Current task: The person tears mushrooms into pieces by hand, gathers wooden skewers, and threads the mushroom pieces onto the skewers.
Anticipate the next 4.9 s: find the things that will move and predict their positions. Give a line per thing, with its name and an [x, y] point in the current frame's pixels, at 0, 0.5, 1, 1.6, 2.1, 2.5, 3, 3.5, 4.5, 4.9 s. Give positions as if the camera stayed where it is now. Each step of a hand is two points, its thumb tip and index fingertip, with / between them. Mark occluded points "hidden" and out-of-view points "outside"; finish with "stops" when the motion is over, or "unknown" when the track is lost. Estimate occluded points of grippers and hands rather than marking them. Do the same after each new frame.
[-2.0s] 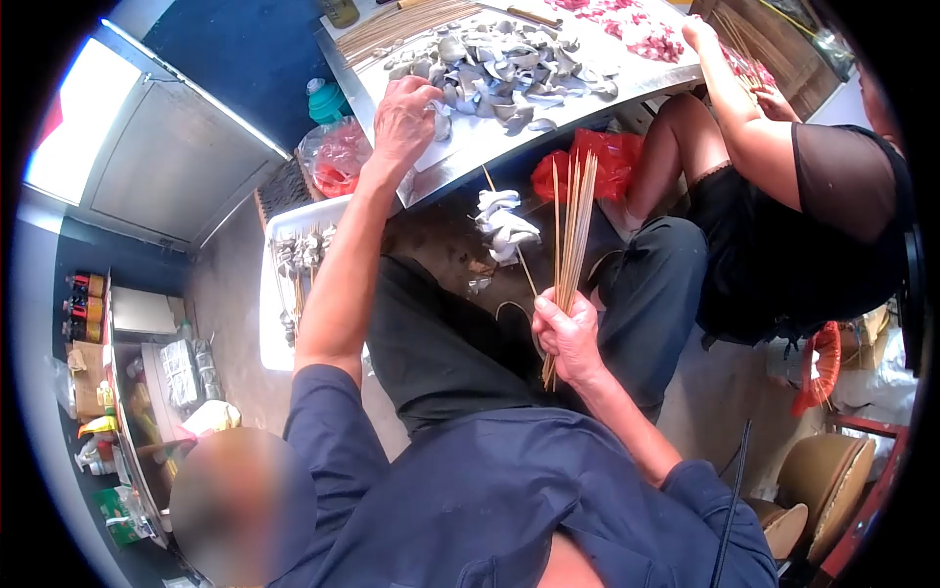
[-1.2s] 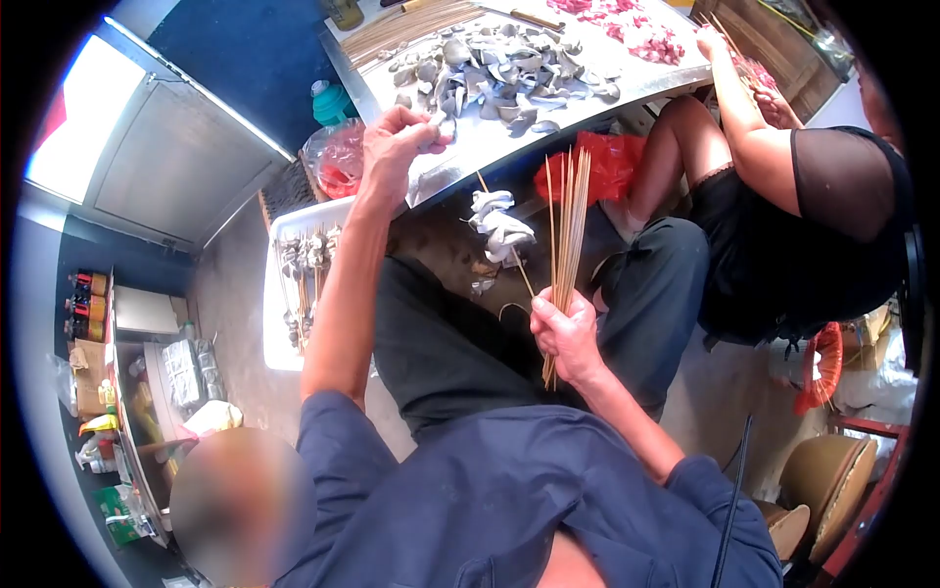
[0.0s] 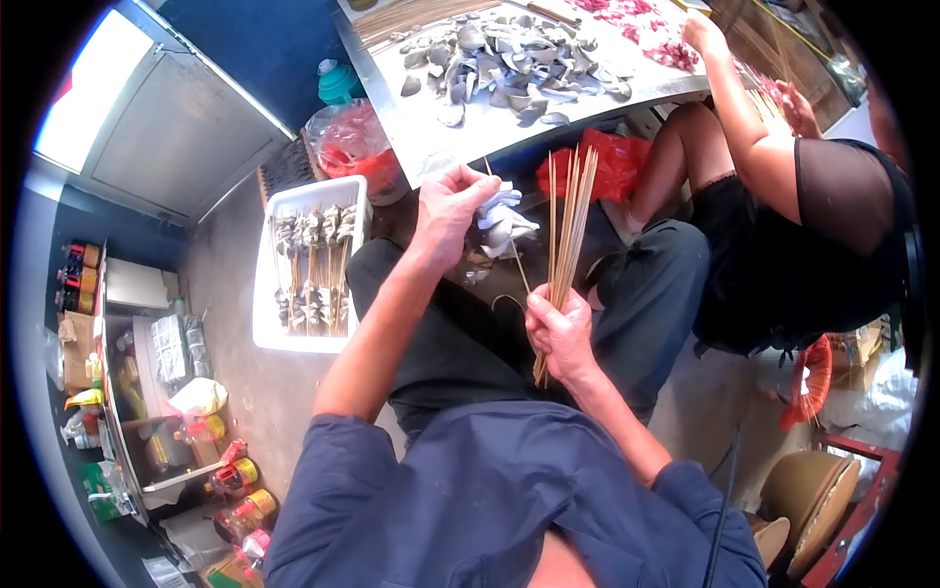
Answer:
bundle of wooden skewers: [564, 256] [558, 240] [534, 236] [540, 256] [525, 263] [528, 262] [538, 261] [535, 252] [537, 260] [535, 262]
skewer loaded with mushroom pieces: [507, 225] [494, 210] [490, 206] [417, 191] [437, 198] [442, 202] [465, 214] [453, 205] stops
small gray mushroom piece: [495, 188] [479, 173] [470, 173] hidden hidden hidden hidden hidden hidden hidden
left hand: [493, 178]/[488, 185] [475, 171]/[469, 166] [484, 186]/[491, 177] [406, 172]/[399, 150] [425, 181]/[421, 162] [433, 187]/[433, 167] [461, 206]/[462, 186] [456, 207]/[448, 181] [441, 200]/[429, 176] [451, 206]/[436, 175]
right hand: [533, 298]/[536, 300] [536, 280]/[533, 284] [528, 274]/[529, 277] [530, 299]/[525, 303] [513, 311]/[511, 314] [515, 310]/[513, 311] [519, 307]/[518, 309] [518, 299]/[516, 303] [521, 309]/[520, 313] [521, 309]/[520, 313]

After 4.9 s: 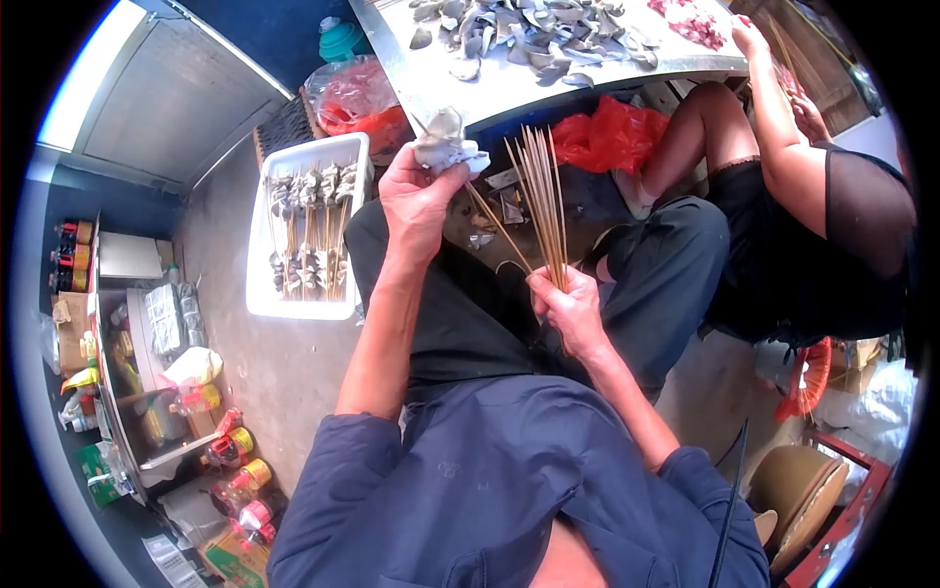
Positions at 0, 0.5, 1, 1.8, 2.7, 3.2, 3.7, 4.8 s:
skewer loaded with mushroom pieces: [458, 162] [443, 158] [443, 156] [466, 169] [486, 189] [480, 181] [484, 194] [459, 190]
left hand: [464, 165]/[448, 130] [447, 157]/[429, 133] [446, 156]/[431, 131] [473, 172]/[461, 144] [484, 178]/[485, 162] [436, 156]/[444, 145] [455, 165]/[458, 161] [432, 162]/[429, 163]

